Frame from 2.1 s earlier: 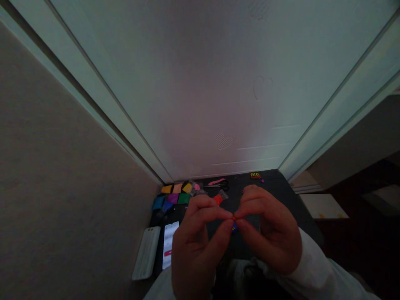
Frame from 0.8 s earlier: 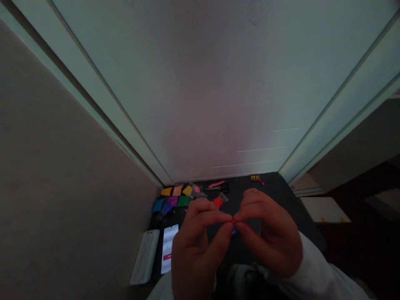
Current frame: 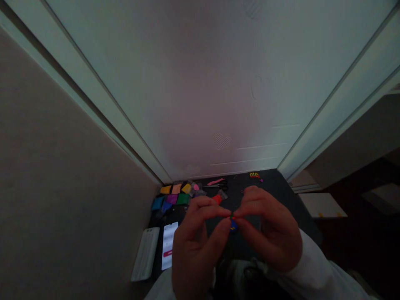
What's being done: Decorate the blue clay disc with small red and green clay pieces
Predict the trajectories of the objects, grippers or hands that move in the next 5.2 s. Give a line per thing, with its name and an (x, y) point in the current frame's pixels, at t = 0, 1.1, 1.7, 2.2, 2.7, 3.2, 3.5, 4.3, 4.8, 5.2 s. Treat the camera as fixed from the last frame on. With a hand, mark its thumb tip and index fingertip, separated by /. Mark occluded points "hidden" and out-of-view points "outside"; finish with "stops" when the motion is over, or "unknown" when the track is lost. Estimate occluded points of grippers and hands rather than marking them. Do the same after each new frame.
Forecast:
left hand: (226, 222)/(229, 217) (227, 221)/(228, 219) (225, 220)/(226, 219) (220, 220)/(223, 217) (219, 230)/(227, 217) (222, 232)/(230, 217) (223, 231)/(229, 217) (224, 224)/(230, 213) stops

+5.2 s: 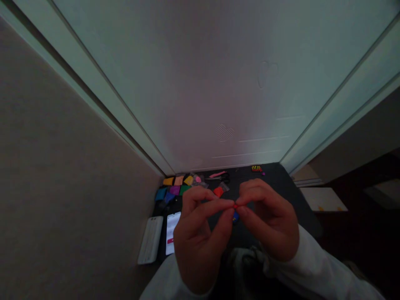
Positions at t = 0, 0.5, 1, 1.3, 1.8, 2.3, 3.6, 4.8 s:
pink tweezers: hidden hidden hidden hidden (253, 189) (248, 186) (278, 168) (285, 203)
small red clay piece: (235, 206) (235, 205) (235, 204) (235, 203) (212, 196) (212, 199) (226, 204) (233, 207)
left hand: (227, 212)/(232, 204) (227, 212)/(232, 203) (228, 210)/(231, 204) (228, 209)/(232, 203) (208, 198)/(208, 197) (210, 201)/(209, 199) (223, 207)/(225, 203) (229, 212)/(230, 205)
right hand: (241, 211)/(237, 207) (240, 211)/(237, 206) (241, 209)/(238, 202) (241, 209)/(237, 203) (262, 189)/(262, 188) (249, 188)/(250, 186) (287, 158)/(274, 164) (265, 218)/(258, 201)

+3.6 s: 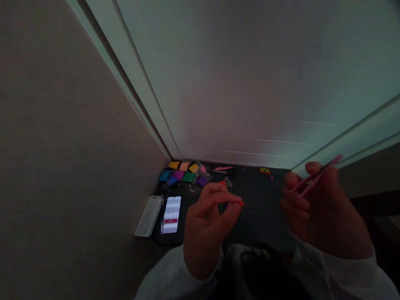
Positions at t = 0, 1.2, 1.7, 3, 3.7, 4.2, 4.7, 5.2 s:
pink tweezers: (316, 177) (336, 226) (339, 224) (331, 204) (277, 193) (256, 205) (249, 209) (247, 211)
small red clay piece: (242, 204) (250, 210) (251, 210) (224, 195) (220, 197) (224, 200) hidden hidden
tiny red clay bit: hidden hidden hidden (257, 202) (251, 193) (238, 205) (232, 209) (232, 208)
left hand: (237, 206)/(241, 202) (243, 213)/(249, 207) (244, 214)/(249, 207) (220, 199)/(223, 196) (220, 199)/(221, 198) (224, 202)/(225, 200) (225, 205)/(227, 202) (225, 205)/(226, 202)
right hand: (328, 168)/(314, 172) (293, 233)/(300, 215) (292, 231)/(300, 215) (287, 212)/(291, 202) (263, 199)/(264, 192) (248, 208)/(248, 204) (240, 213)/(238, 209) (239, 214)/(236, 209)

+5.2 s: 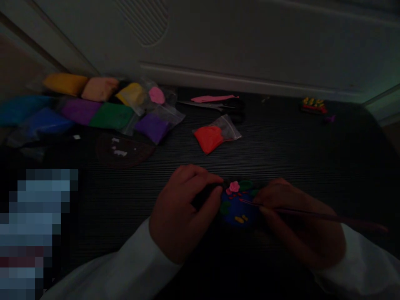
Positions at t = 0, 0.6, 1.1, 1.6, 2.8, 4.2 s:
pink tweezers: (309, 214) (304, 216) (303, 214) (302, 215) (306, 222) (304, 219)
right hand: (267, 217)/(261, 206) (263, 216)/(257, 207) (263, 216)/(257, 205) (263, 217)/(257, 206) (265, 221)/(256, 213) (266, 219)/(257, 208)

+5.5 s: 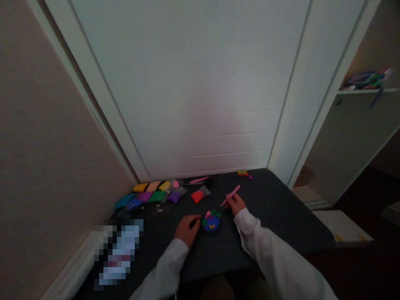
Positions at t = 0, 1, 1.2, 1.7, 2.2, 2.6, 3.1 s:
pink tweezers: (231, 195) (230, 197) (229, 203) (232, 193) (231, 193) (229, 202) (231, 195)
left hand: (201, 218)/(204, 217) (208, 205)/(211, 204) (208, 207)/(211, 206) (206, 204)/(210, 204) (207, 205)/(210, 205) (206, 209)/(208, 209) (207, 209)/(208, 210)
right hand: (228, 193)/(225, 192) (224, 202)/(223, 202) (224, 209)/(220, 207) (228, 193)/(228, 196) (226, 193)/(227, 196) (223, 208)/(220, 207) (227, 199)/(225, 199)

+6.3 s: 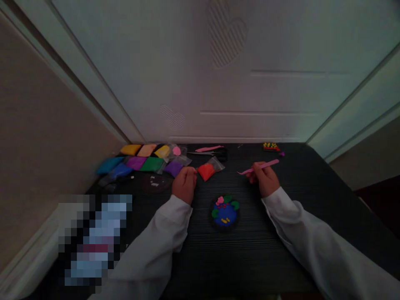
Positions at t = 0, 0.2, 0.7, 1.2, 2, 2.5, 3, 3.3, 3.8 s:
pink tweezers: (259, 167) (257, 168) (261, 190) (252, 202) (249, 204) stops
small red clay piece: (196, 171) (202, 172) (210, 182) (211, 184) stops
left hand: (193, 170)/(198, 172) (202, 174)/(204, 172) (210, 184)/(210, 183) stops
right hand: (254, 163)/(252, 168) (249, 166)/(251, 168) (248, 195)/(245, 192) (240, 207)/(236, 206) stops

